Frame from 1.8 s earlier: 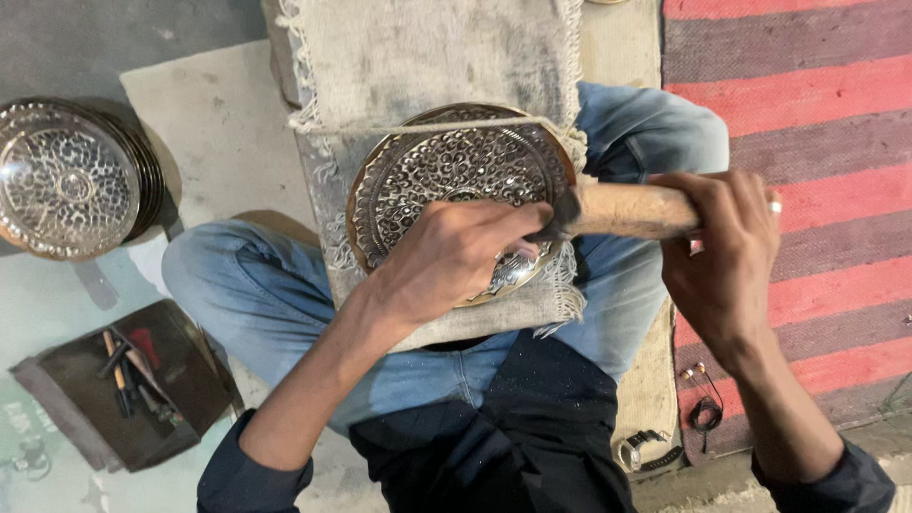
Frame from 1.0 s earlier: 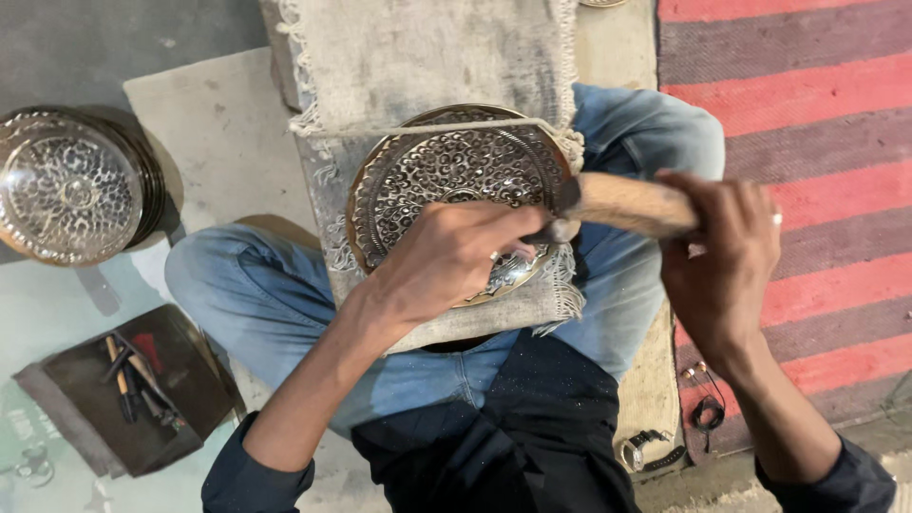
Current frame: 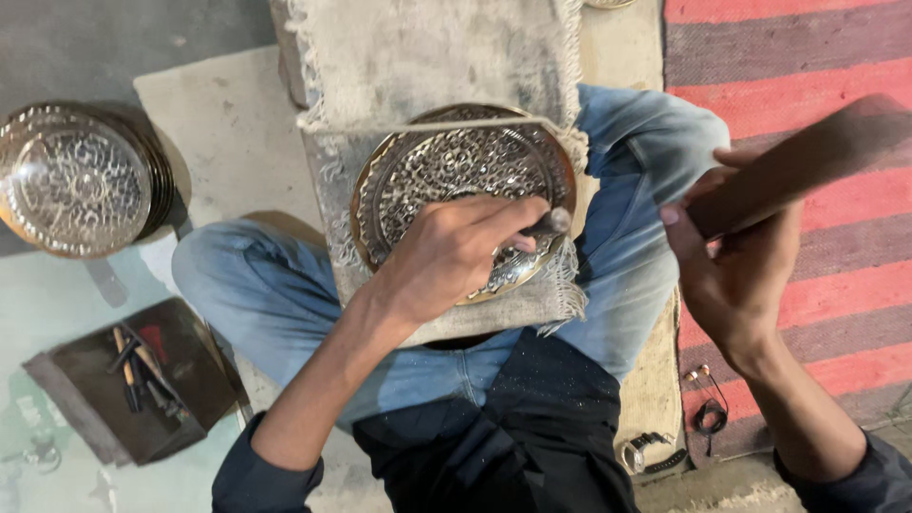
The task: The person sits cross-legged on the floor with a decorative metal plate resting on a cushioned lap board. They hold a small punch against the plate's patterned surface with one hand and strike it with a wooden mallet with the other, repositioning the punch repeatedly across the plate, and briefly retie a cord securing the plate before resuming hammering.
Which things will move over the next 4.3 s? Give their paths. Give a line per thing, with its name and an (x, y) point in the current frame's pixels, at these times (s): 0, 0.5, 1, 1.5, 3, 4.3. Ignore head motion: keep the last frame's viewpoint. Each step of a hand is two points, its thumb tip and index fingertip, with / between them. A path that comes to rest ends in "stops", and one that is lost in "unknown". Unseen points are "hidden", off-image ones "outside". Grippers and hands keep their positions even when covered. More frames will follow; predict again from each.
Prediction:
wooden mallet stick: (791, 168) (732, 183) (747, 152) (684, 184) (775, 115) (736, 116)
small metal punch: (546, 225) (542, 219) (547, 218) (550, 218) (504, 190) (496, 207)
left hand: (498, 227)/(538, 205) (502, 229)/(537, 201) (504, 226)/(540, 200) (506, 221)/(548, 200) (489, 221)/(507, 167) (487, 216)/(498, 183)
right hand: (676, 213)/(732, 159) (700, 186)/(749, 128) (672, 189)/(703, 137) (675, 193)/(679, 160) (713, 178)/(741, 112) (677, 143)/(710, 108)

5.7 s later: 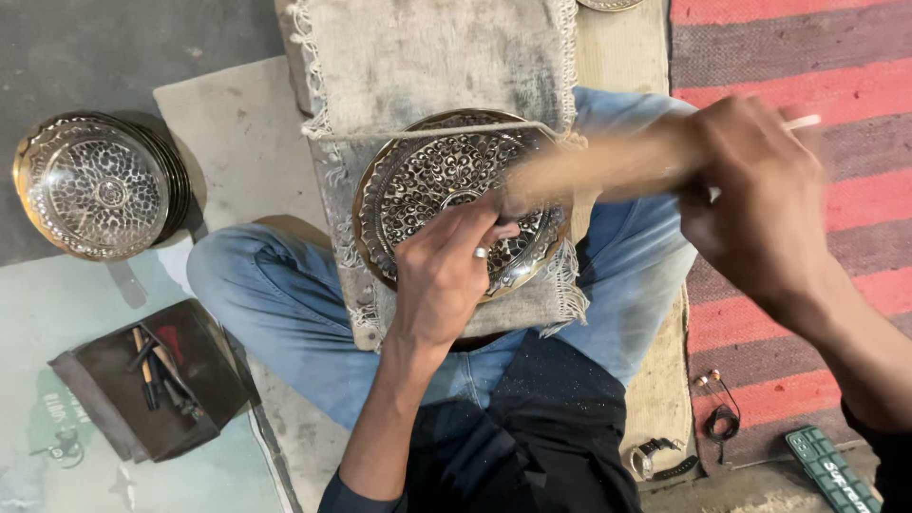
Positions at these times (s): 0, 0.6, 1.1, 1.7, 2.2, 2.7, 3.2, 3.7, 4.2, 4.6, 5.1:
wooden mallet stick: (656, 157) (646, 170) (802, 103) (683, 70) (626, 88) (591, 110) (613, 120) (624, 99) (602, 120) (607, 116) (614, 122)
small metal punch: (503, 211) (504, 212) (415, 218) (449, 250) (448, 255) (448, 256) (454, 252) (454, 249) (455, 256) (455, 262) hidden
left hand: (483, 223)/(503, 193) (478, 224)/(505, 191) (450, 233)/(409, 198) (467, 237)/(454, 229) (469, 243)/(452, 230) (465, 251)/(446, 235) (472, 245)/(457, 234) (472, 237)/(455, 224) (467, 256)/(455, 251) (468, 254)/(462, 248) (471, 265)/(459, 248)
right hand: (697, 180)/(687, 139) (684, 166)/(671, 136) (746, 151)/(767, 82) (731, 88)/(738, 0) (628, 90)/(560, 14) (627, 81)/(564, 30) (665, 127)/(581, 50) (653, 102)/(586, 44) (646, 115)/(563, 42) (689, 102)/(602, 51) (662, 99)/(598, 64)

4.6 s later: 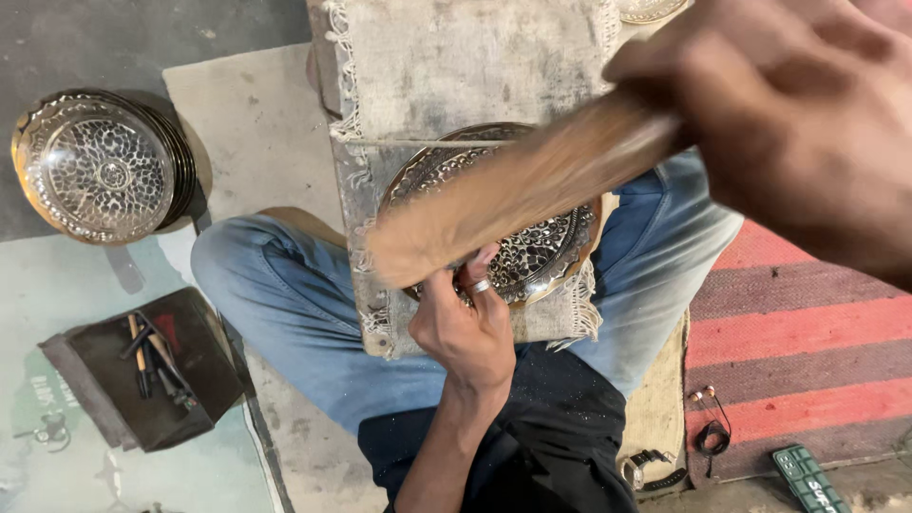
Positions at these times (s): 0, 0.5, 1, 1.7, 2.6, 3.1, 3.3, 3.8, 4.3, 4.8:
wooden mallet stick: (627, 128) (633, 135) (632, 131) (631, 143) (868, 82) (691, 146) (637, 128) (606, 153) (615, 132) (613, 139)
small metal punch: (459, 262) hidden hidden hidden (426, 234) (428, 262) (439, 260) hidden hidden hidden
left hand: (472, 256)/(466, 249) (475, 266)/(464, 248) (473, 259)/(466, 242) (471, 258)/(463, 236) (462, 233)/(441, 227) (450, 259)/(428, 240) (459, 249)/(443, 242) (465, 251)/(448, 256) (462, 246)/(448, 238) (463, 253)/(447, 241)
right hand: (710, 120)/(629, 63) (683, 115)/(623, 75) (672, 123)/(640, 73) (710, 137)/(637, 87) (764, 203)/(789, 163) (709, 130)/(713, 70) (680, 100)/(615, 61) (635, 160)/(554, 85) (660, 118)/(584, 72) (653, 139)/(584, 79)

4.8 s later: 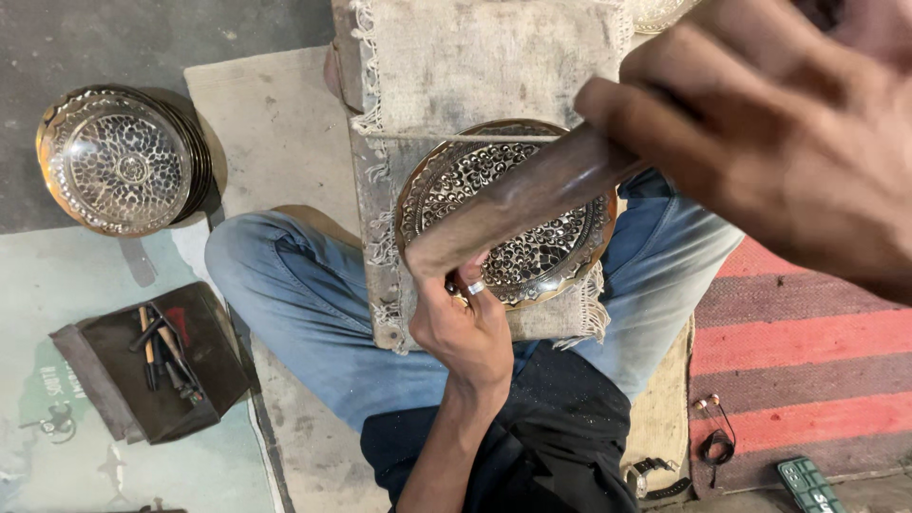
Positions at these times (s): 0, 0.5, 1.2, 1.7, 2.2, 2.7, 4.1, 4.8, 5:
wooden mallet stick: (620, 145) (599, 148) (603, 146) (615, 144) (608, 155) (671, 108) (639, 127) (637, 139) (636, 143)
small metal punch: hidden (450, 264) (451, 262) (450, 259) (449, 256) (448, 254) (460, 249) (463, 254) (463, 256)
left hand: (468, 256)/(453, 245) (462, 255)/(445, 239) (468, 254)/(449, 240) (474, 251)/(463, 245) (472, 249)/(458, 247) (477, 242)/(460, 238) (480, 241)/(460, 223) (479, 250)/(466, 242) (480, 247)/(468, 244)
right hand: (660, 146)/(593, 86) (645, 128)/(594, 82) (657, 127)/(599, 90) (650, 132)/(607, 81) (688, 152)/(629, 100) (765, 107)/(763, 61) (685, 110)/(654, 48) (688, 141)/(624, 76) (688, 139)/(624, 76)

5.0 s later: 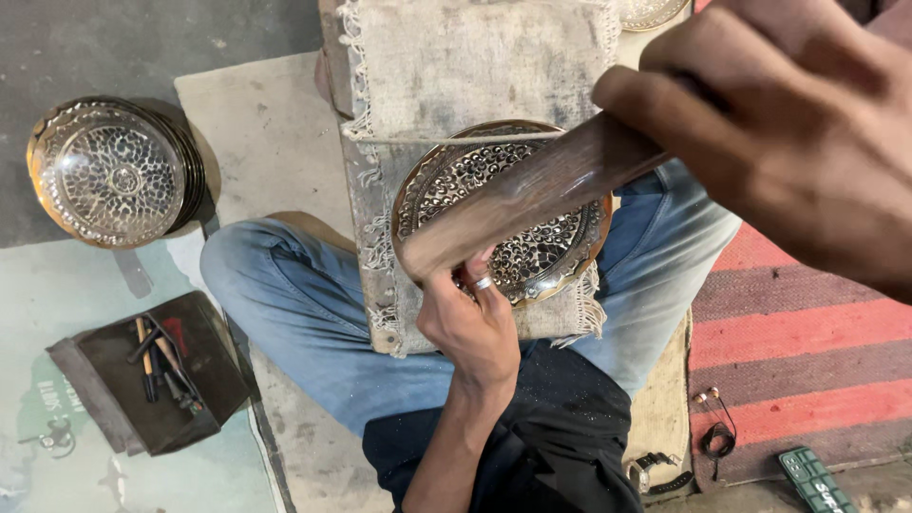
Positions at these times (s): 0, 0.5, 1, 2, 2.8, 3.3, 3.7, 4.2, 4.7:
wooden mallet stick: (627, 140) (616, 142) (614, 142) (636, 105) (671, 91) (710, 90) (676, 95) (641, 124) (615, 151)
small metal punch: (459, 257) (461, 261) (461, 256) (412, 262) (366, 236) (389, 296) (474, 254) (478, 260) (483, 264)
left hand: (476, 248)/(464, 245) (478, 245)/(469, 248) (477, 247)/(468, 245) (448, 245)/(432, 241) (391, 253)/(367, 236) (431, 288)/(409, 272) (497, 259)/(485, 250) (491, 268)/(485, 255) (491, 284)/(487, 265)
right hand: (679, 135)/(613, 74) (674, 124)/(615, 71) (681, 129)/(621, 78) (693, 134)/(703, 71) (589, 179)/(614, 159) (615, 180)/(652, 146) (673, 139)/(699, 55) (647, 129)/(583, 64) (651, 145)/(586, 105)

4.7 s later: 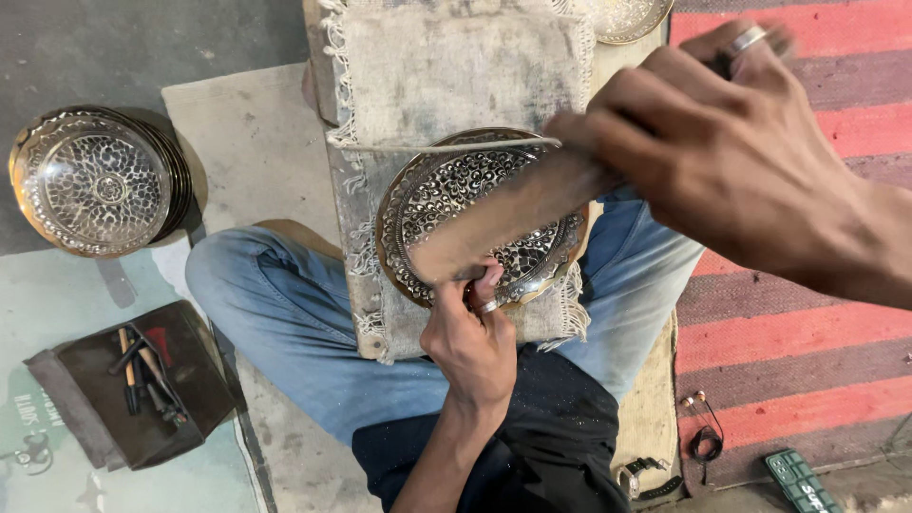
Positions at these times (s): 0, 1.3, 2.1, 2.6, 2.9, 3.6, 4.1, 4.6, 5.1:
wooden mallet stick: (598, 160) (606, 172) (579, 134) (633, 137) (668, 122) (620, 172) (660, 125) (626, 103) (606, 166)
small metal punch: (472, 272) hidden (460, 273) (451, 281) (358, 284) (347, 192) (381, 149) (389, 162) outside
left hand: (480, 292)/(476, 273) (481, 286)/(475, 272) (476, 272)/(470, 266) (485, 277)/(463, 266) (401, 274)/(372, 264) (372, 203)/(348, 177) (390, 172)/(381, 126) (393, 191)/(380, 145) outside
right hand: (633, 154)/(570, 115) (646, 176)/(603, 135) (641, 142)/(584, 65) (672, 155)/(664, 60) (651, 193)/(690, 117) (566, 236)/(593, 190) (579, 189)/(607, 162) (560, 185)/(585, 142) (560, 235)/(578, 185)

